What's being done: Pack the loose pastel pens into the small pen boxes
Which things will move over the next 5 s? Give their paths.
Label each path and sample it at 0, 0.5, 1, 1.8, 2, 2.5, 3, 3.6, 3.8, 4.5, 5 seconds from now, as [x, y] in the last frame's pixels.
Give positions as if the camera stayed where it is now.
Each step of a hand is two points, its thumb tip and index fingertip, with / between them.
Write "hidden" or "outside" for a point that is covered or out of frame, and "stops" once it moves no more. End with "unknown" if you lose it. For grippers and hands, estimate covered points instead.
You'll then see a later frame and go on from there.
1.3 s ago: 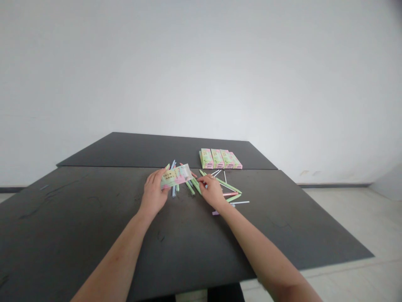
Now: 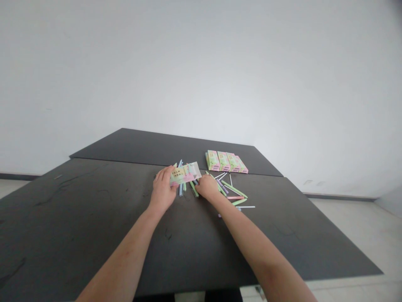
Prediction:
green and pink pen box: [185, 173] [184, 174] [186, 176] [188, 178] [187, 178] [187, 179] [187, 180] [187, 180] [187, 181] [189, 183] [191, 184]
pastel blue pen: hidden hidden [215, 164] [217, 176] [216, 177] [216, 176] [217, 174] [216, 177] [217, 174] [213, 177] [209, 178]
left hand: [174, 183]/[176, 168] [175, 184]/[177, 168] [176, 185]/[179, 170] [177, 186]/[181, 172] [177, 186]/[181, 172] [178, 187]/[182, 173] [178, 187]/[182, 173] [178, 186]/[183, 172] [178, 187]/[182, 172] [181, 189]/[187, 175] [182, 189]/[188, 175]
right hand: [200, 185]/[200, 183] [205, 185]/[206, 185] [227, 174]/[226, 175] [235, 179]/[232, 177] [233, 181]/[231, 179] [233, 180]/[230, 177] [234, 179]/[232, 176] [233, 180]/[230, 177] [234, 180]/[232, 177] [227, 180]/[224, 177] [221, 181]/[218, 179]

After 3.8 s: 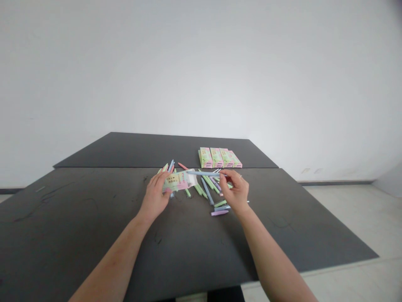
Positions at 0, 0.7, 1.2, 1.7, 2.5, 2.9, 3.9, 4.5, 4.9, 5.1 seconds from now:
green and pink pen box: [176, 182] [178, 184] [180, 185] [182, 186] stops
pastel blue pen: [204, 173] [200, 176] [196, 178] [197, 178] [197, 179] [197, 179] hidden hidden hidden hidden
left hand: [167, 189]/[170, 174] [170, 191]/[175, 176] stops
right hand: [222, 177]/[220, 174] [215, 178]/[212, 175] [209, 180]/[205, 177] [205, 181]/[204, 176] [205, 183]/[200, 180] [203, 183]/[199, 181] [199, 183]/[198, 184] [204, 185]/[199, 181] [204, 189]/[199, 182] [201, 189]/[198, 184]

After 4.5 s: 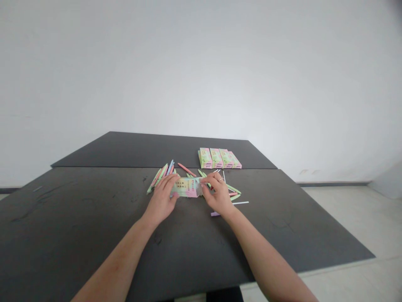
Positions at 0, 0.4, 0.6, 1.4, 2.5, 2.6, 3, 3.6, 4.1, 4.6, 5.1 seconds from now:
right hand: [205, 186]/[201, 183] [205, 190]/[201, 184] [203, 190]/[199, 185] [201, 190]/[197, 182] [203, 184]/[196, 180] [202, 184]/[195, 181] [201, 184]/[195, 182] [203, 183]/[196, 177] [198, 188]/[201, 173] [194, 190]/[201, 173] [196, 193]/[200, 172]

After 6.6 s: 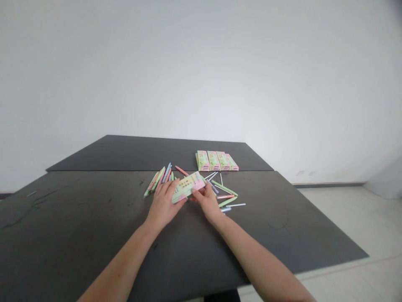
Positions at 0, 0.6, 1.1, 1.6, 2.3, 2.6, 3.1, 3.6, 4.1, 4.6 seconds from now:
green and pink pen box: [188, 186] [193, 188] [187, 190] [194, 182] [232, 154] [238, 155] [236, 158] [234, 158] stops
left hand: [183, 197]/[180, 181] [190, 205]/[187, 183] [184, 193]/[183, 179] [179, 189]/[178, 180] [175, 193]/[178, 187] [175, 192]/[178, 188] [174, 192]/[177, 188] [175, 192]/[178, 188] [175, 192]/[178, 188] [172, 191]/[175, 185]
right hand: [191, 189]/[196, 183] [198, 184]/[198, 184] [187, 199]/[187, 193] [197, 189]/[195, 186] [236, 158]/[231, 160] [242, 157]/[238, 160] [241, 160]/[239, 163] [239, 161]/[237, 164] [238, 162]/[236, 166] [241, 160]/[243, 161]

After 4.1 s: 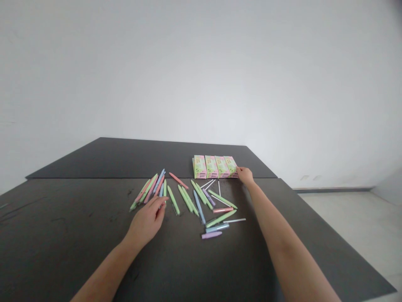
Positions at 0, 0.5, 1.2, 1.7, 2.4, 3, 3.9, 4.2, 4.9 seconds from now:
bunch of pastel pens: [159, 187] [159, 187] [161, 189] [162, 189] [164, 192] [163, 193] [163, 209] [163, 210] [169, 210]
left hand: [164, 205]/[168, 200] [160, 203]/[165, 195] [156, 198]/[149, 184] [156, 200]/[155, 191] [164, 202]/[165, 194] [152, 203]/[159, 204] [153, 202]/[161, 192] stops
right hand: [237, 168]/[235, 172] [240, 166]/[243, 166] [180, 185]/[180, 174] [164, 184]/[172, 172] [152, 190]/[167, 173] [155, 195]/[161, 180] [165, 218]/[158, 197] [163, 214]/[160, 194] [233, 169]/[237, 168]

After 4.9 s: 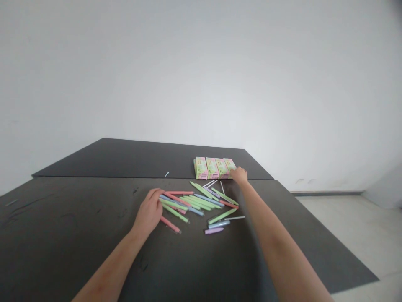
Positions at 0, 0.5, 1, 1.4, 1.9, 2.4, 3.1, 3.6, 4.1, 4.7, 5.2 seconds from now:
green and pink pen box: [231, 166] [230, 166] [235, 167] [204, 177] [175, 197] [179, 192] [178, 191] [179, 191] [179, 192] [176, 196] [181, 206]
bunch of pastel pens: [177, 205] [177, 204] [175, 206] [169, 220] [169, 220] [169, 220] [169, 220] [169, 220] [169, 220] [169, 220] hidden
left hand: [158, 201]/[166, 193] [157, 201]/[166, 193] [159, 199]/[166, 191] [170, 200]/[174, 191] [167, 203]/[172, 185] [165, 199]/[162, 181] [171, 202]/[169, 183] [173, 204]/[170, 183] [173, 205]/[172, 183] [180, 208]/[175, 187] [179, 217]/[181, 194]
right hand: [233, 170]/[237, 170] [231, 171]/[236, 172] [234, 169]/[236, 168] [203, 191]/[204, 189] [190, 200]/[187, 200] [193, 205]/[191, 200] [185, 218]/[184, 203] [186, 218]/[185, 203] [183, 219]/[184, 205] [169, 238]/[174, 221] [200, 199]/[196, 191]

